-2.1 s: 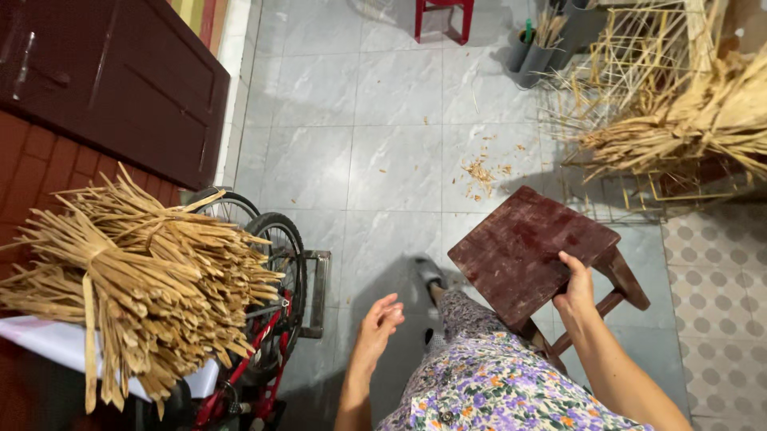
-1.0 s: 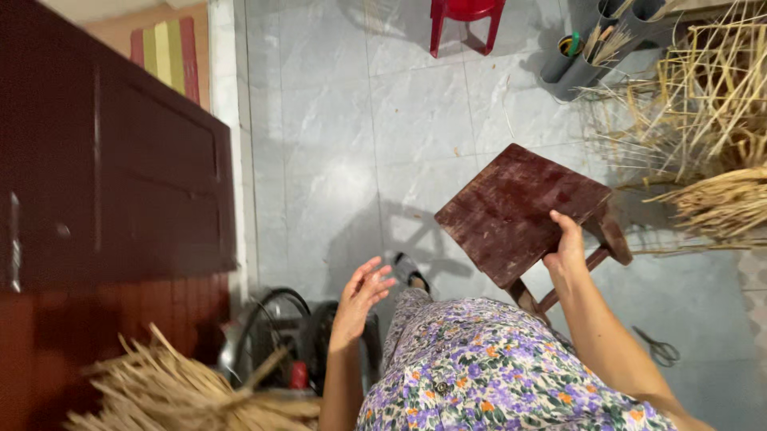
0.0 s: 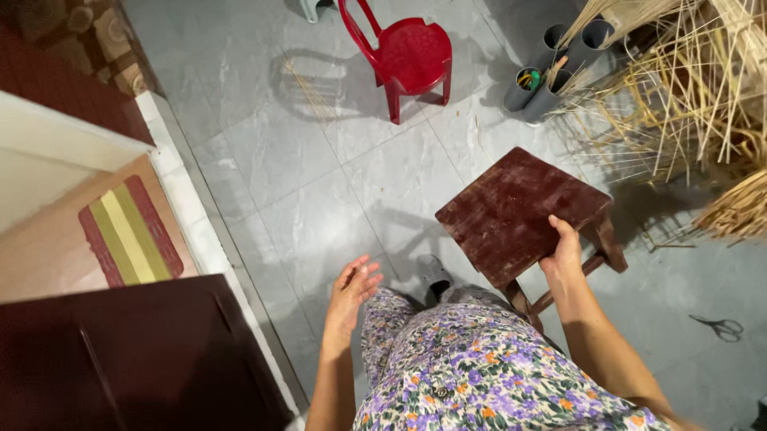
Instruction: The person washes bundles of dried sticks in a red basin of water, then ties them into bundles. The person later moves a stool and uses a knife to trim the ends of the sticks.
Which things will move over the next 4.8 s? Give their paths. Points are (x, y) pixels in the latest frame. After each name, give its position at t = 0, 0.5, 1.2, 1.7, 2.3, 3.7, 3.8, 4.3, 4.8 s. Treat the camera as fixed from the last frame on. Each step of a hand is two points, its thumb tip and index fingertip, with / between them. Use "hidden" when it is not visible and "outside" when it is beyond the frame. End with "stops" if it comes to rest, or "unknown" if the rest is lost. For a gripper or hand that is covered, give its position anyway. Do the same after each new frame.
dark red wooden stool: (523, 217) (472, 201) (462, 167) (479, 99) (500, 63) (504, 5) outside outside outside
red plastic chair: (407, 56) (407, 56) (407, 56) (407, 56) (407, 56) (390, 88) (390, 92) (386, 109) (372, 157)
left hand: (363, 268)/(367, 258) (297, 220)/(306, 214) (305, 193)/(314, 191) (320, 127)/(327, 132) (367, 85)/(368, 90) (362, 40)/(331, 41) (363, 41)/(332, 42) (350, 35)/(347, 47) (354, 92)/(352, 103)
right hand: (550, 210)/(547, 200) (492, 200)/(496, 191) (483, 178)/(483, 170) (501, 96)/(499, 94) (524, 60)/(522, 62) (537, 9)/(530, 15) outside/(531, 2) outside outside

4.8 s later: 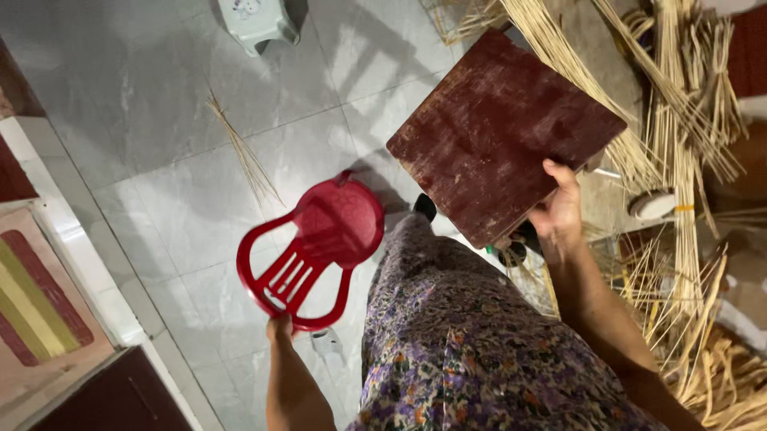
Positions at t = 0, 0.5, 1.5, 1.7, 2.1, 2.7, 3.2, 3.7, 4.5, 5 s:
dark red wooden stool: (503, 136) (460, 90) (433, 78) (437, 93) (443, 119) (446, 112) (454, 102) stops
red plastic chair: (319, 243) (373, 242) stops
small bundle of thin sticks: (242, 150) (242, 150) (242, 150) (242, 150) (242, 150) (242, 150) (242, 150) (242, 150) (254, 146) (249, 132)
left hand: (290, 295)/(288, 296) (307, 217)/(303, 215) (372, 114)/(371, 93) (367, 109)/(368, 97) (378, 96)/(379, 87) (383, 91)/(385, 86) (359, 82)/(357, 70) (254, 150)/(236, 154) (271, 158)/(262, 165) (265, 144)/(266, 150)
right hand: (549, 163)/(537, 144) (498, 100)/(487, 83) (460, 79)/(452, 77) (465, 102)/(458, 96) (475, 124)/(472, 125) (479, 110)/(483, 115) (463, 125)/(486, 119) (451, 153)/(461, 144) (463, 177)/(465, 177) (443, 179)/(448, 176)

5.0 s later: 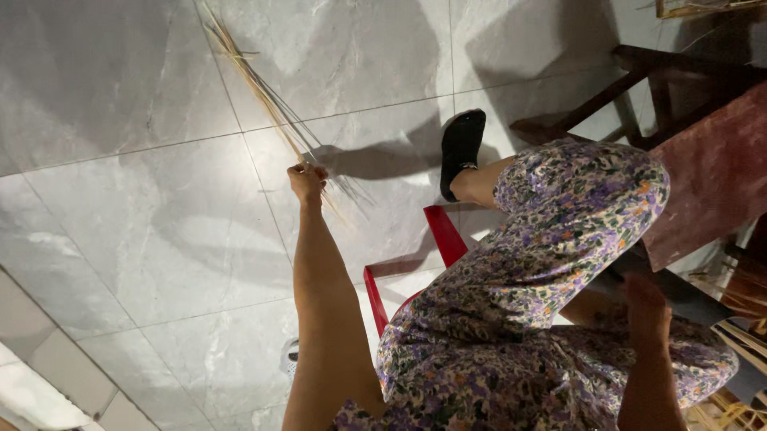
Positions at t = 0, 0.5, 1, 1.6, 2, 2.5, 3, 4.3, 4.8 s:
small bundle of thin sticks: (276, 117) (287, 96) (578, 97) outside outside (762, 250) (723, 275) outside outside
short straw tying strip: (236, 55) outside outside (761, 273) (764, 309) outside (634, 285) (677, 165) (696, 249)
left hand: (306, 146)/(303, 153) (318, 123)/(330, 128) (474, 201)/(475, 201) (677, 322)/(685, 294) (694, 328)/(672, 322) (731, 273)/(719, 285) (737, 314)/(719, 300) outside/(766, 199) outside/(747, 258)
right hand: (624, 274)/(626, 266) (641, 252)/(644, 251) (764, 266)/outside (766, 306)/(757, 299) outside outside (703, 324)/(763, 313) (734, 221)/(751, 211) (749, 305)/(753, 301)

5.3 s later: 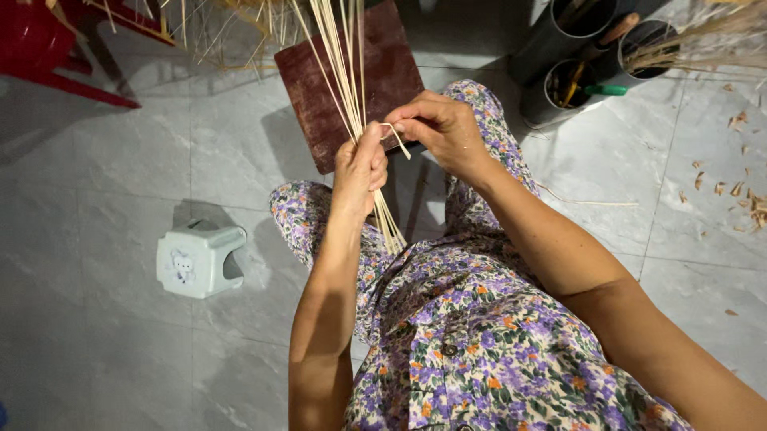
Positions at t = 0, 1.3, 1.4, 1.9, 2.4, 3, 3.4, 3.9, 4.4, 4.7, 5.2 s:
small bundle of thin sticks: (356, 126) (377, 122) (369, 120) (350, 116) (401, 113) (407, 115) (393, 116) (386, 122) (362, 113) (356, 102) (341, 112)
short straw tying strip: (394, 135) (392, 148) (392, 153) (389, 141) (372, 142) (408, 168) (389, 155) (391, 162) (384, 167) (386, 149) (387, 151)
left hand: (372, 127)/(388, 134) (390, 146)/(392, 146) (389, 150)/(389, 150) (352, 145)/(357, 148) (386, 158)/(393, 156) (384, 161)/(384, 135) (385, 161)/(388, 156) (386, 164)/(384, 160) (378, 157)/(377, 144) (380, 155)/(378, 148) (380, 161)/(377, 157)
right hand: (398, 125)/(392, 119) (404, 153)/(405, 150) (397, 162)/(402, 159) (423, 141)/(424, 144) (396, 149)/(390, 152) (388, 156)/(386, 156) (393, 164)/(396, 160) (400, 170)/(401, 169) (397, 169)/(397, 169) (393, 144)/(397, 147) (393, 142)/(391, 136)

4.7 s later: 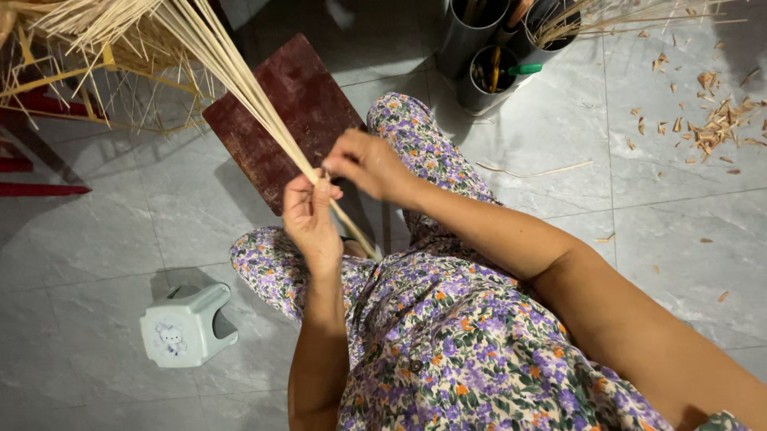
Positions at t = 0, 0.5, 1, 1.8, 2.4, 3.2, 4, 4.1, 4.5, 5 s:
small bundle of thin sticks: (282, 138) (270, 149) (262, 154) (269, 184) (277, 166) (667, 68) outside outside outside outside
short straw tying strip: (324, 175) (324, 177) (316, 176) (332, 200) (321, 194) hidden hidden hidden hidden hidden
left hand: (320, 182)/(317, 175) (321, 187)/(317, 184) (315, 187)/(308, 184) (323, 189)/(316, 174) (316, 192)/(315, 192) (399, 184)/(401, 167) (420, 192)/(425, 182) (423, 194)/(428, 184) (430, 192)/(437, 185) (429, 189)/(434, 182)
right hand: (329, 168)/(335, 170) (325, 168)/(321, 162) (319, 168)/(324, 170) (336, 199)/(351, 202) (329, 194)/(342, 200) (583, 113)/(580, 107) (527, 56)/(530, 43) (521, 63)/(519, 47) (548, 55)/(549, 47) (547, 20)/(552, 20)

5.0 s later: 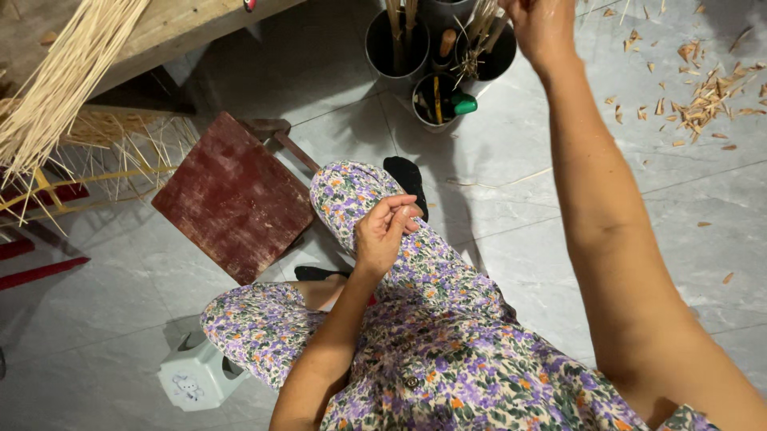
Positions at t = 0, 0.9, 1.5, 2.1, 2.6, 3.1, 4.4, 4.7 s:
left hand: (407, 208)/(412, 198) (409, 202)/(415, 191) (419, 185)/(422, 168) outside unknown
right hand: outside (513, 58)/(529, 25) (533, 25)/outside (524, 99)/(525, 83) (484, 70)/(477, 57) (415, 58)/(404, 49) (455, 257)/(452, 255) (436, 250)/(435, 248)

